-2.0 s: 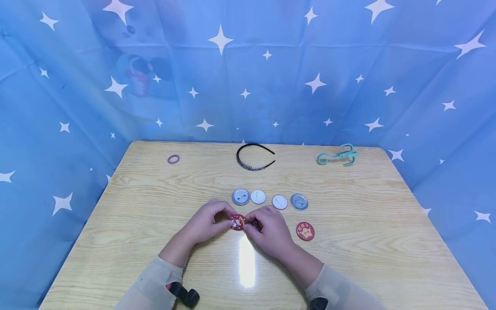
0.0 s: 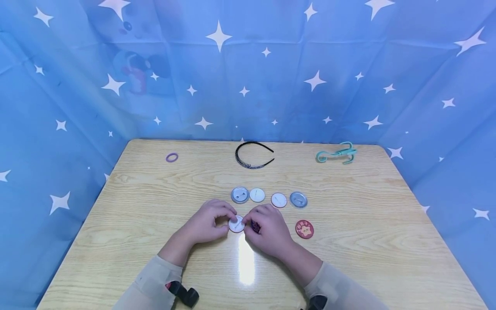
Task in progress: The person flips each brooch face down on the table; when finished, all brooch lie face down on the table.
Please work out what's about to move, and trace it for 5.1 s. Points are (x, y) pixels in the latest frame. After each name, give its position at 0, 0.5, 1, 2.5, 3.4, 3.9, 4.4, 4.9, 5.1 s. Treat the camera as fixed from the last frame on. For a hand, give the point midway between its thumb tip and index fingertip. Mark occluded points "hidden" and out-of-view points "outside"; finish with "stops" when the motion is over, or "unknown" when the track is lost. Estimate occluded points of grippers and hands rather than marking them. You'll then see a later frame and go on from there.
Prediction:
left hand: (237, 225) (241, 224) (247, 221) (256, 224) stops
right hand: (250, 226) (253, 227) (261, 223) stops

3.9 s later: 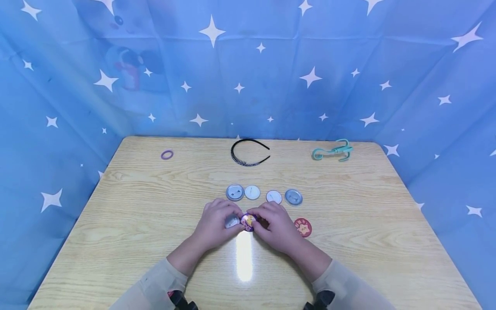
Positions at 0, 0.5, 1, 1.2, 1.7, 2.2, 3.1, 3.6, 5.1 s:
left hand: (250, 223) (249, 223) (248, 223) (248, 222) (247, 222) (247, 222) (249, 223) (250, 225) (283, 224)
right hand: (255, 219) (255, 218) (255, 219) (254, 219) (255, 220) (256, 221) (257, 227) (256, 225) (293, 215)

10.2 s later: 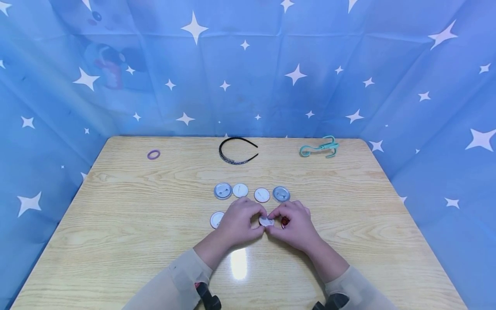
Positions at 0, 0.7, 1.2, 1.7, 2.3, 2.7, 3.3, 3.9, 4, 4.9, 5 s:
left hand: (271, 224) (272, 224) (272, 224) (274, 223) (283, 224) (290, 224) (290, 222) stops
right hand: (274, 225) (275, 226) (287, 222) (304, 223) (298, 222) stops

